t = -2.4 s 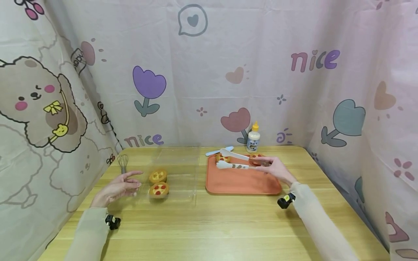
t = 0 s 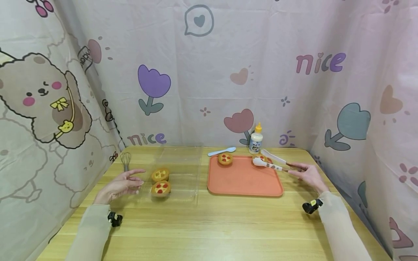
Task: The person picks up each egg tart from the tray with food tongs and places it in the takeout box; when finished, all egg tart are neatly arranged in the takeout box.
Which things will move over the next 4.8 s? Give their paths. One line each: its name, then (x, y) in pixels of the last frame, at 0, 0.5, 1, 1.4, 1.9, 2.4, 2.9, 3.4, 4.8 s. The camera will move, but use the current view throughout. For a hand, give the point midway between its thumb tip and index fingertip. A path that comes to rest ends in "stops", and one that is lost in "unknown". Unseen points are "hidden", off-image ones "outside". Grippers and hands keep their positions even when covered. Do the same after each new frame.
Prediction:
white-tipped food tongs: (283, 165) (282, 166) (283, 167) (283, 167) (280, 167) (275, 165) (266, 166) (255, 166) (230, 167)
egg tart with red topping: (262, 160) (260, 160) (259, 160) (258, 160) (256, 160) (250, 159) (241, 161) (230, 163) (204, 164)
right hand: (288, 169) (287, 170) (287, 171) (287, 170) (285, 170) (280, 168) (271, 168) (260, 170) (234, 169)

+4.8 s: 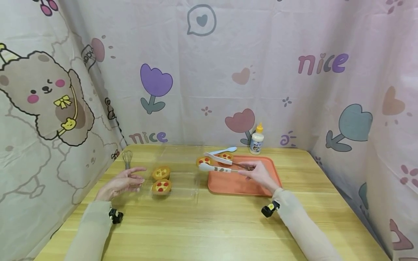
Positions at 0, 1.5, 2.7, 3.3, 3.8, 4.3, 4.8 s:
white-tipped food tongs: (231, 167) (204, 168) (202, 169) (203, 168) (205, 168) (211, 167) (222, 164)
egg tart with red topping: (204, 163) (182, 170) (178, 175) stops
right hand: (234, 169) (206, 169) (203, 168) (204, 167) (207, 168) (214, 167) (225, 166)

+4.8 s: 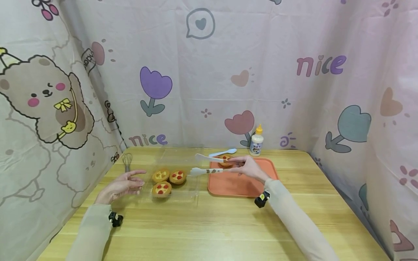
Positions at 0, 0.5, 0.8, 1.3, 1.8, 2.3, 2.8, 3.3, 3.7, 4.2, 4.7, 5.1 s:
white-tipped food tongs: (221, 166) (233, 164) (239, 163) (247, 162) (249, 162) (248, 162) (247, 163) (247, 163) (247, 163) (244, 163) (241, 163) (236, 163)
egg tart with red topping: (225, 159) (225, 159) (225, 159) (225, 159) (225, 159) (225, 159) (226, 160) (225, 160) (225, 161) (221, 161) (217, 160) (211, 160)
right hand: (225, 168) (237, 166) (243, 166) (250, 165) (253, 164) (251, 164) (250, 166) (250, 166) (250, 167) (248, 166) (244, 165) (240, 165)

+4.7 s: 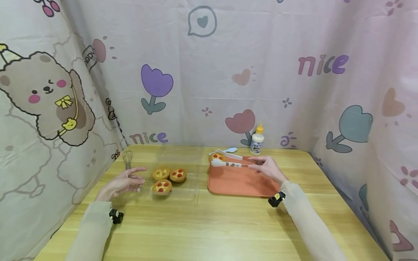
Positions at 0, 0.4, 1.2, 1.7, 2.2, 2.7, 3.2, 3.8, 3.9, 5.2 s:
white-tipped food tongs: (241, 162) (237, 162) (228, 165) (221, 168) (212, 173) (210, 174) (207, 174) (207, 173) (208, 173) (214, 169)
egg tart with red topping: (217, 159) (212, 159) (203, 164) (195, 170) (187, 178) (184, 182) (183, 186) stops
right hand: (244, 164) (240, 164) (232, 166) (225, 170) (215, 173) (212, 174) (208, 172) (210, 171) (210, 171) (216, 169)

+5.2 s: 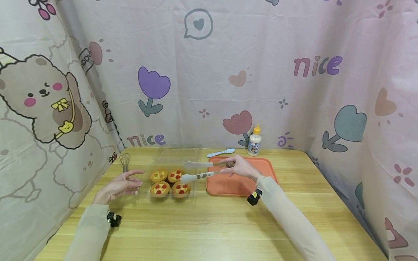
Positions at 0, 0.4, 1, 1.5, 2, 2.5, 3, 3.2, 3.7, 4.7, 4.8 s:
white-tipped food tongs: (212, 170) (218, 168) (226, 167) (237, 166) (249, 164) (261, 166) (272, 166) (276, 167) (288, 170) (294, 177) (295, 178)
right hand: (214, 170) (221, 170) (230, 169) (241, 168) (254, 168) (267, 170) (279, 172) (283, 173) (292, 179) (297, 185) (297, 185)

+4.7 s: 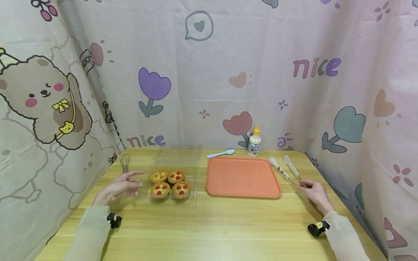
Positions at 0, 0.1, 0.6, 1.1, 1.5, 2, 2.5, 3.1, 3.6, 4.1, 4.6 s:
left hand: (136, 180) (136, 180) (136, 180) (135, 178) (140, 170) (143, 165) (146, 162) (145, 163) (143, 159) (143, 163) (139, 166)
right hand: (296, 186) (296, 186) (296, 184) (269, 174) (238, 173) (210, 172) (197, 164) (193, 162) (195, 158) (193, 164) (195, 166)

